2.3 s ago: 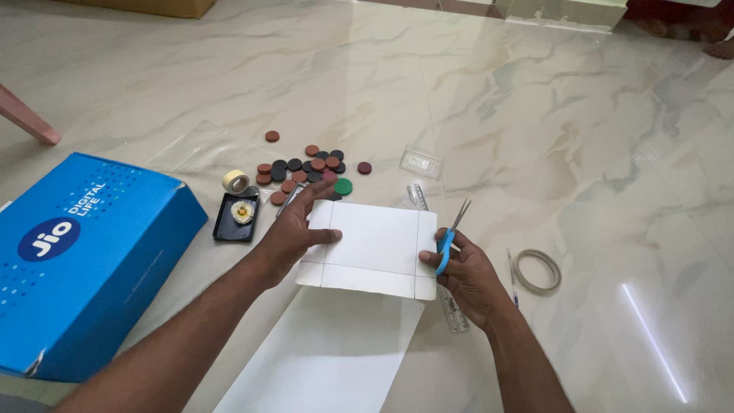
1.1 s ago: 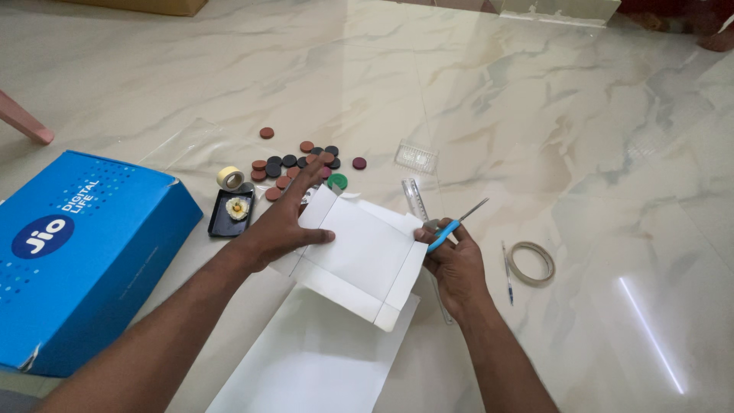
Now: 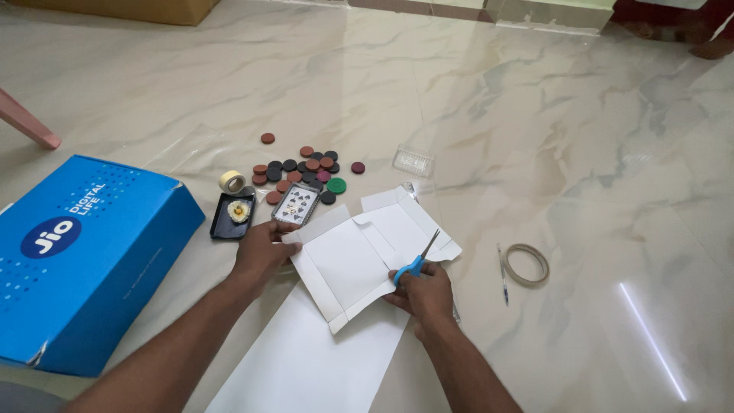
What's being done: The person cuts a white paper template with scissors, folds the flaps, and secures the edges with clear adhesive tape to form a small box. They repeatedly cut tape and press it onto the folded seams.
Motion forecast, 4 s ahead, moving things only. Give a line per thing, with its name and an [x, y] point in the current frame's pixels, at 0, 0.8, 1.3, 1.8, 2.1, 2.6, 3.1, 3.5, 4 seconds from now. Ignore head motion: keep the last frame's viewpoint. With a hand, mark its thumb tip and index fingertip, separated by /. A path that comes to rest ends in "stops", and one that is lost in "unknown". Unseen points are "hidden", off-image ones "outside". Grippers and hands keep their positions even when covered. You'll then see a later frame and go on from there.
white paper box template: [369, 252] [369, 249] [370, 250] [373, 245] [379, 241] [381, 238] [382, 238] [378, 228] [386, 224]
blue-handled scissors: [416, 262] [416, 264] [417, 264] [419, 263] [420, 264] [417, 257] [355, 269] [334, 292] [332, 308]
left hand: [300, 248]/[297, 230] [292, 249]/[293, 230] [295, 236]/[296, 233] [310, 245]/[281, 230] [325, 264]/[293, 244] [322, 271]/[324, 254] [318, 263]/[322, 245] [318, 253]/[319, 239] [322, 260]/[322, 240]
right hand: [398, 276]/[413, 266] [395, 278]/[401, 273] [395, 279]/[399, 274] [397, 276]/[404, 271] [399, 276]/[406, 269] [392, 258]/[408, 260] [331, 274]/[349, 282] [317, 300]/[333, 301] [317, 310]/[327, 327]

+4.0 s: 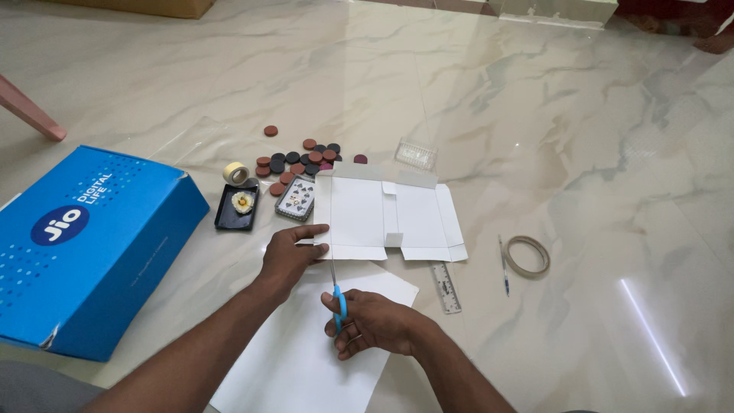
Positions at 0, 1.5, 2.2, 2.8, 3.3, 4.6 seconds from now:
white paper box template: [390, 213] [399, 227] stops
blue-handled scissors: [337, 293] [349, 279] stops
left hand: [327, 248]/[327, 229] [340, 256]/[339, 236] [340, 256]/[340, 235] [341, 254]/[340, 233] stops
right hand: [323, 294]/[332, 312] [341, 275]/[340, 290] [340, 274]/[340, 291] [338, 277]/[342, 289] stops

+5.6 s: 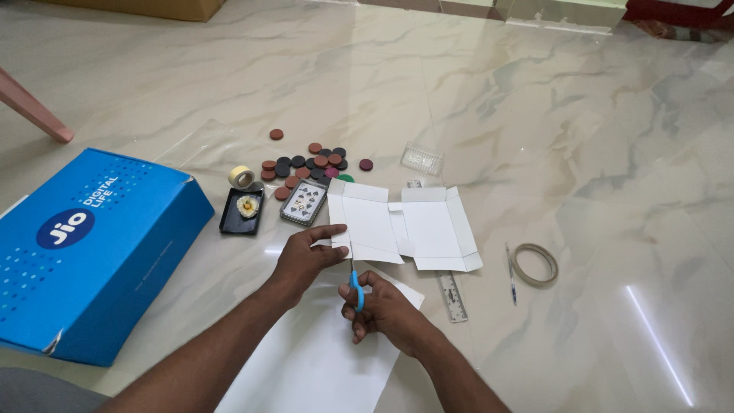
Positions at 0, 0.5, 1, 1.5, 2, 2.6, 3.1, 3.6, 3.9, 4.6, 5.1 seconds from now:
white paper box template: [399, 226] [397, 230] [401, 232] [402, 232] [403, 230] [403, 230] [384, 222] [369, 224] [367, 225] [353, 220] [321, 224]
blue-handled scissors: [354, 279] [351, 281] [354, 278] [354, 277] [354, 277] [354, 277] [351, 298] [448, 233] [448, 241] [427, 242] [406, 245]
left hand: [346, 252]/[345, 230] [341, 244]/[342, 231] [346, 252]/[346, 236] [347, 250]/[346, 236] [347, 250]/[347, 235] [348, 249]/[348, 235] [320, 243]/[323, 222] [297, 243]/[305, 232] [306, 235]/[309, 225] [371, 264]/[379, 280] [360, 257]/[363, 261]
right hand: [340, 286]/[349, 291] [337, 287]/[343, 294] [340, 282]/[346, 290] [339, 283]/[347, 288] [339, 284]/[347, 288] [339, 284]/[347, 287] [344, 311]/[343, 315] [430, 250]/[456, 240] [432, 260]/[458, 247] [410, 260]/[426, 243] [387, 265]/[401, 241]

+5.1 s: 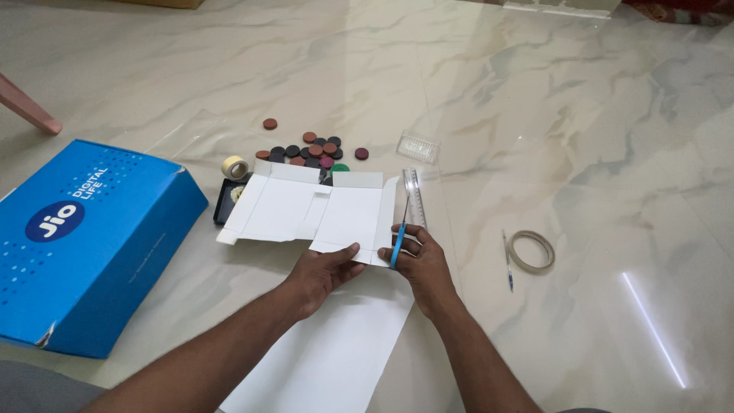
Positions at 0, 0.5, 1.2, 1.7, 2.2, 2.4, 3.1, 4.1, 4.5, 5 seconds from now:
white paper box template: [314, 213] [283, 194] [292, 199] stops
blue-handled scissors: [400, 233] [373, 245] [351, 271] stops
left hand: [354, 246]/[357, 251] [333, 233]/[326, 228] [341, 234]/[336, 226] stops
right hand: [381, 254]/[395, 229] [358, 250]/[356, 256] [336, 279]/[336, 287] stops

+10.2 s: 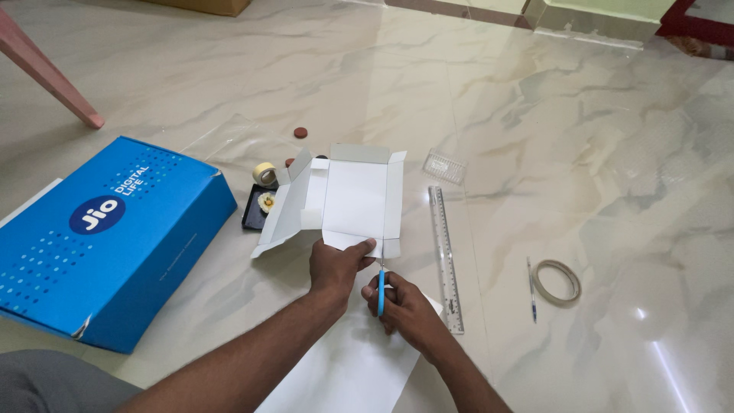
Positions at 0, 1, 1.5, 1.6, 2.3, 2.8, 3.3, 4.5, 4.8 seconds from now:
blue-handled scissors: [381, 281] [383, 280] [382, 280] [383, 280] [383, 280] [383, 281] [384, 277] [388, 278] [415, 299]
right hand: [364, 288]/[370, 292] [364, 287]/[370, 291] [365, 290]/[372, 293] [366, 290]/[372, 293] [366, 290]/[372, 293] [365, 289]/[373, 292] [366, 286]/[372, 289] [372, 292]/[377, 288] [416, 329]/[418, 301]

